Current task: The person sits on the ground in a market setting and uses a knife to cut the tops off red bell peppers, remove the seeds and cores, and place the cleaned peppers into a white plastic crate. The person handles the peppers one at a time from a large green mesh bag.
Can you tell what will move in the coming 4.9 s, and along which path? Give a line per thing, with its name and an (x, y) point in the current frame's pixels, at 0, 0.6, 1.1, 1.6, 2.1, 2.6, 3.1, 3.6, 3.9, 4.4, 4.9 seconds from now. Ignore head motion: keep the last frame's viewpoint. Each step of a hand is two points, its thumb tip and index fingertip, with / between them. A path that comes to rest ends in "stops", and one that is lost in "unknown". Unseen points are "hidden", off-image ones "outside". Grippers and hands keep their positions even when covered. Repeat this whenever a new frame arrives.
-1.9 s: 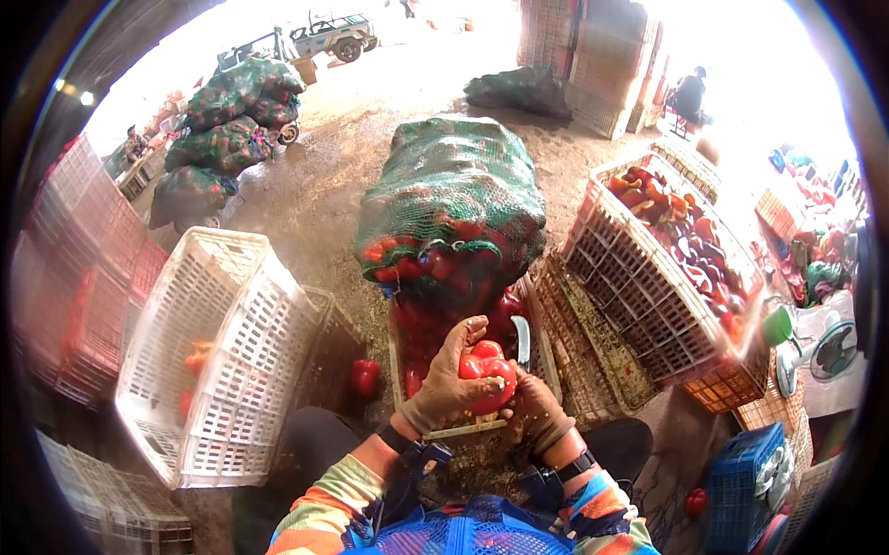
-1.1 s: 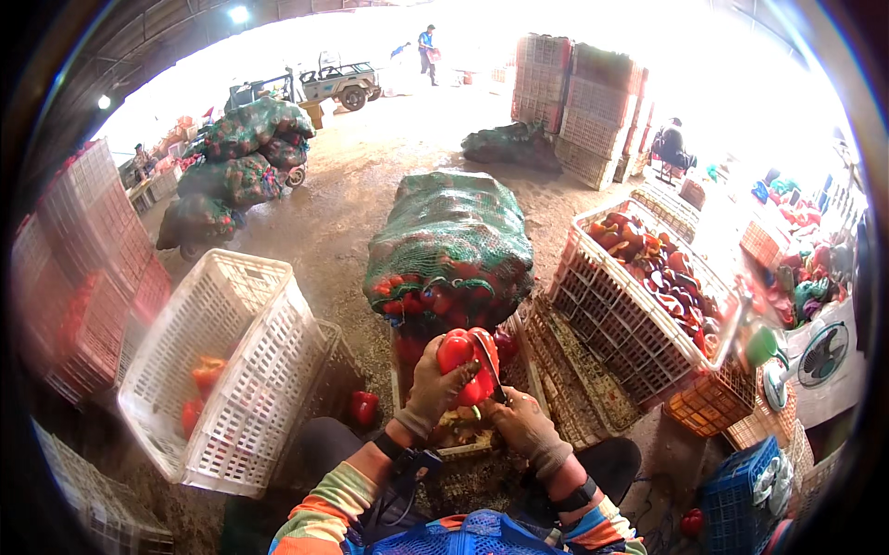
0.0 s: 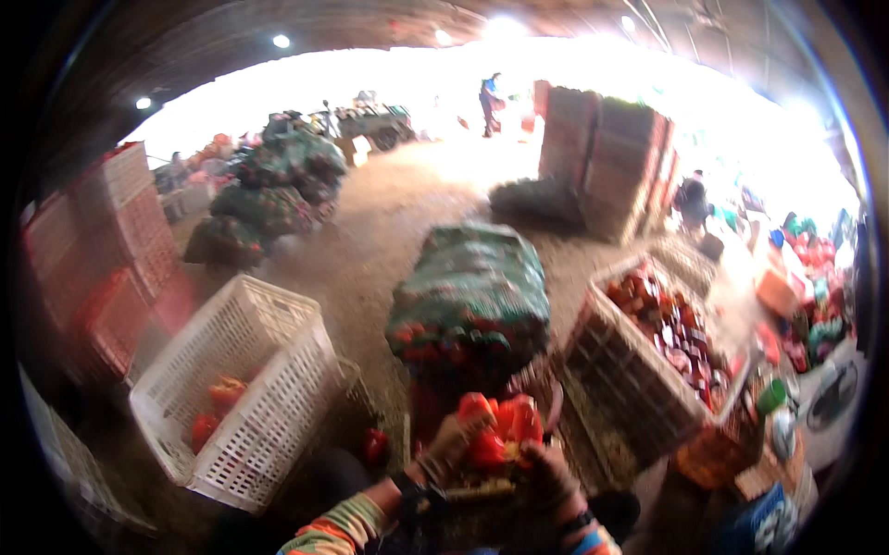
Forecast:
curved knife with yellow handle: (550, 423) hidden hidden (502, 420) (483, 353) (405, 304) (571, 436) (548, 451) (546, 455) (547, 446) (562, 429)
red bell pepper: (499, 427) (494, 410) (447, 394) (291, 337) (415, 388) (175, 365) hidden hidden hidden hidden hidden
left hand: (484, 415)/(494, 412) (481, 409)/(480, 391) (434, 393)/(433, 381) (266, 350)/(270, 338) (394, 370)/(396, 365) (182, 352)/(177, 354) (460, 416)/(454, 415) (507, 432)/(499, 426) (494, 459)/(495, 455) (494, 459)/(498, 459) (511, 423)/(514, 423)
right hand: (527, 444)/(517, 431) (506, 417)/(518, 414) (508, 440)/(503, 433) (499, 439)/(507, 429) (456, 382)/(455, 369) (383, 326)/(379, 321) (572, 413)/(563, 415) (539, 445)/(533, 447) (535, 453)/(526, 454) (536, 453)/(527, 452) (549, 431)/(539, 432)

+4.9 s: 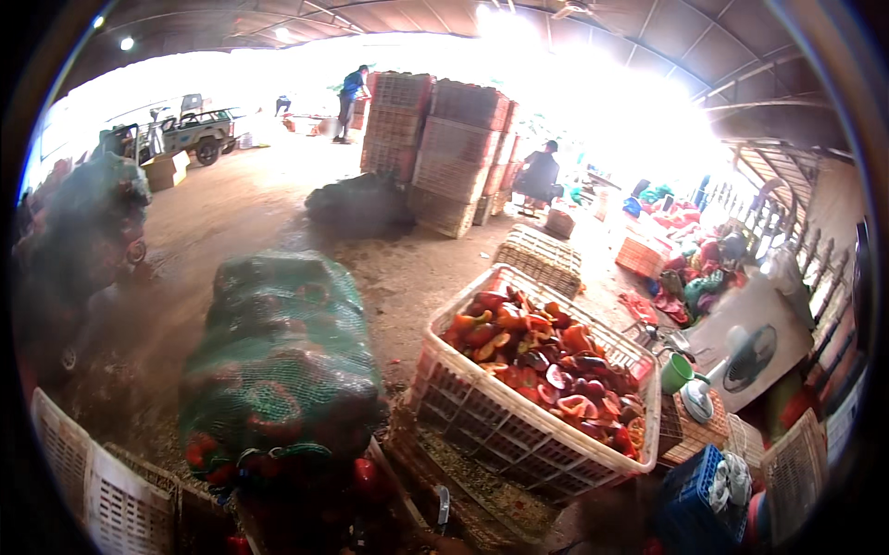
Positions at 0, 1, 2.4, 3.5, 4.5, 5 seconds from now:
curved knife with yellow handle: (443, 513) hidden outside outside outside (528, 474)
large dark red bell pepper: (364, 476) outside outside outside outside (529, 451)
left hand: (377, 510)/(381, 507) (380, 522)/(398, 512) outside/(318, 546) outside outside (489, 441)/(506, 421)
right hand: (428, 521)/(415, 523) (429, 534)/(410, 522) outside outside outside (556, 468)/(560, 464)

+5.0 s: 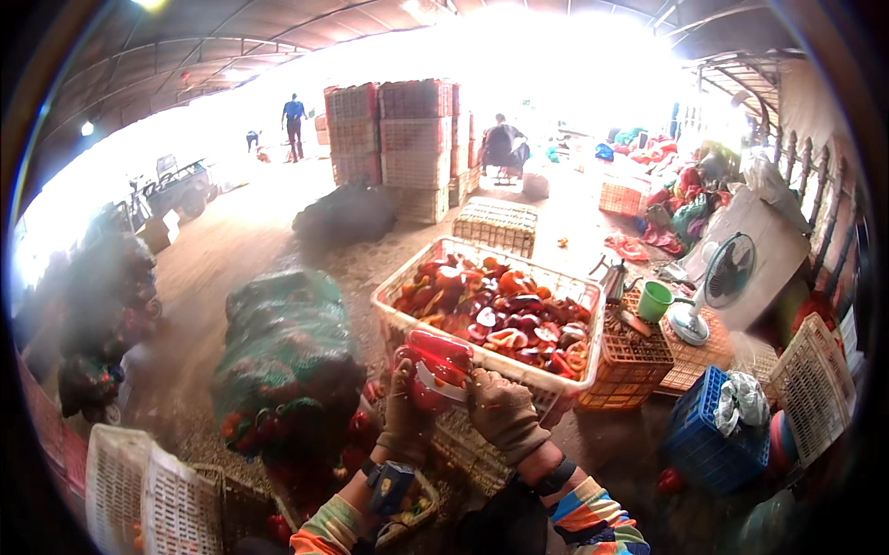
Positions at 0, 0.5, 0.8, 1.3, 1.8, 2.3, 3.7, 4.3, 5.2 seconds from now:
curved knife with yellow handle: (453, 393) (404, 408) (370, 417) (307, 430) (216, 431) (151, 425) (372, 481) (358, 488) (292, 466)
large dark red bell pepper: (436, 369) (465, 349) (404, 391) (290, 449) (240, 476) (192, 511) (323, 487) (311, 489) (208, 494)
left hand: (397, 362)/(423, 350) (442, 343)/(454, 337) (370, 394)/(393, 379) (299, 447)/(316, 432) (242, 490)/(242, 473) (184, 525)/(185, 507) (310, 485)/(312, 483) (315, 482)/(308, 476) (175, 503)/(168, 498)
right hand: (476, 386)/(481, 383) (507, 352)/(514, 335) (428, 391)/(435, 363) (310, 452)/(311, 412) (263, 411)/(266, 403) (146, 441)/(153, 427) (358, 493)/(359, 472) (334, 501)/(334, 479) (277, 497)/(277, 465)

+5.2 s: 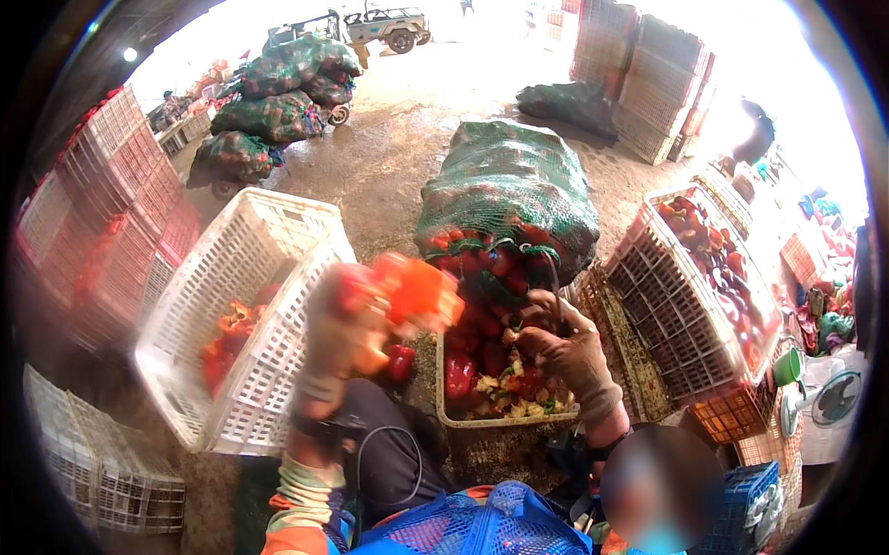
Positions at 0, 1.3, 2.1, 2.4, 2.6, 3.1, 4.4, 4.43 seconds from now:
curved knife with yellow handle: (558, 308) (591, 328) (546, 390) (539, 365) (517, 344) hidden (615, 359) (612, 357)
large dark red bell pepper: (396, 301) (261, 326) (261, 326) (261, 326) (261, 326) (261, 326) hidden hidden
glossy red bell pepper: (399, 362) (399, 362) (405, 354) (407, 350) (406, 330) (541, 296) (557, 330) (555, 327)
left hand: (370, 299)/(363, 289) (382, 364)/(387, 367) (417, 374)/(397, 366) (407, 359)/(405, 348) (401, 347)/(401, 322) (524, 331)/(493, 249) (542, 310)/(546, 305) (542, 309)/(542, 301)
right hand: (521, 335)/(531, 300) (582, 302)/(570, 304) (549, 372)/(539, 383) (527, 384)/(525, 390) (494, 368)/(499, 354) (570, 317)/(519, 302) (577, 361)/(579, 361) (578, 363)/(578, 362)

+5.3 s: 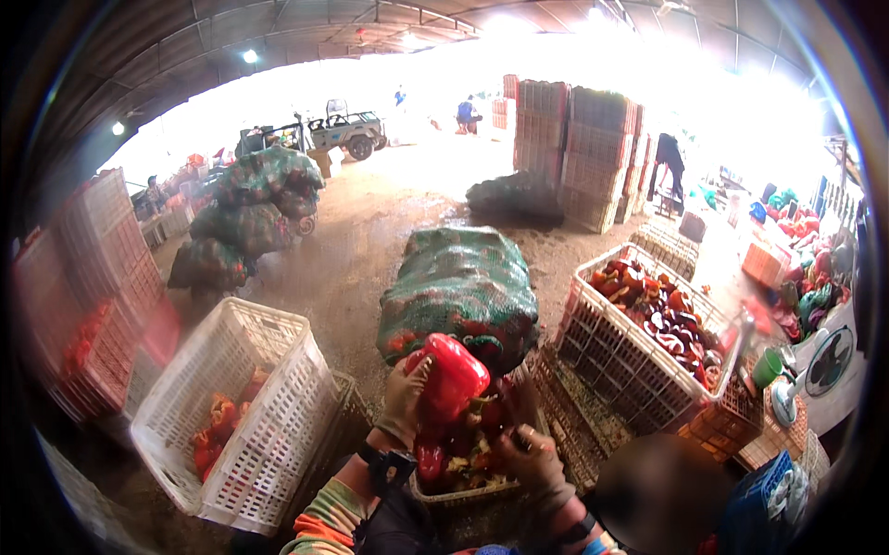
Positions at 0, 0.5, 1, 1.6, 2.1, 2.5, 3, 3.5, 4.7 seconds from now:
curved knife with yellow handle: (514, 427) (526, 398) (524, 438) (530, 447) (532, 441) (504, 425) (501, 443) (515, 440) (538, 389)
glossy red bell pepper: (447, 377) (486, 391) (493, 414) (487, 403) (463, 380) (497, 410) (502, 432) (506, 447) (483, 426)
left hand: (428, 357)/(431, 353) (468, 378)/(468, 372) (479, 393)/(486, 393) (471, 380)/(472, 376) (447, 364)/(447, 359) (483, 395)/(479, 388) (494, 413)/(492, 411) (492, 421)/(498, 421) (482, 416)/(474, 406)
right hand: (499, 444)/(504, 443) (508, 412)/(503, 414) (509, 434)/(509, 439) (523, 456)/(527, 452) (513, 458)/(513, 451) (496, 452)/(499, 408) (491, 465)/(489, 434) (495, 472)/(495, 446) (521, 422)/(534, 385)

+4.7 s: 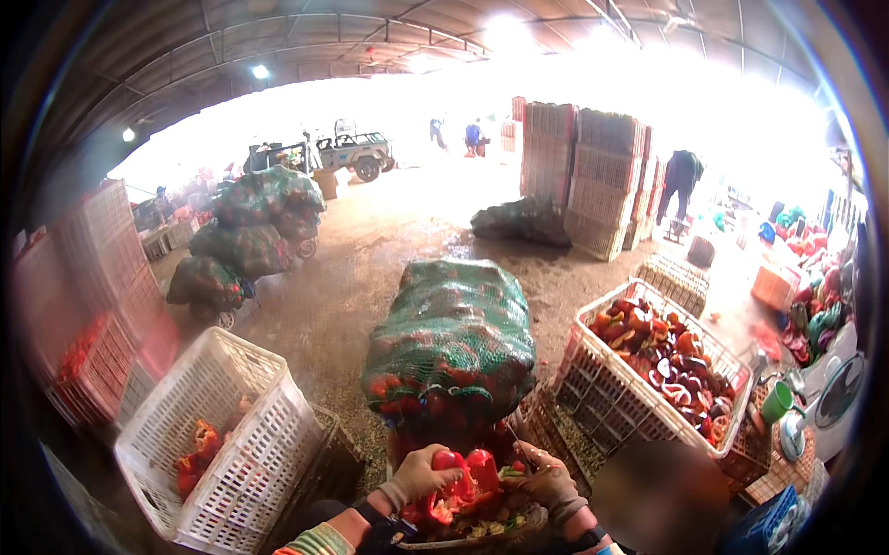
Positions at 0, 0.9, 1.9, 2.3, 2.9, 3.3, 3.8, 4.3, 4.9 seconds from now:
curved knife with yellow handle: (521, 447) (412, 415) (547, 493) (543, 489) (527, 472) (499, 491) (474, 510) (539, 496) (537, 466)
glossy red bell pepper: (460, 481) (205, 417) hidden hidden hidden hidden hidden hidden hidden
round red bell pepper: hidden hidden hidden hidden (488, 468) (456, 473) (444, 458) (497, 485) (490, 478)
left hand: (459, 472)/(452, 460) (184, 412)/(176, 409) (485, 471)/(487, 460) (483, 474)/(481, 467) (487, 482)/(484, 447) (474, 497)/(446, 447) (440, 462)/(432, 435) (494, 487)/(488, 466) (452, 466)/(489, 476)
right hand: (500, 481)/(516, 442) (359, 441)/(367, 422) (545, 479)/(534, 482) (537, 479)/(530, 480) (501, 488)/(500, 473) (482, 516)/(481, 507) (461, 533)/(466, 519) (504, 495)/(517, 463) (522, 475)/(500, 475)

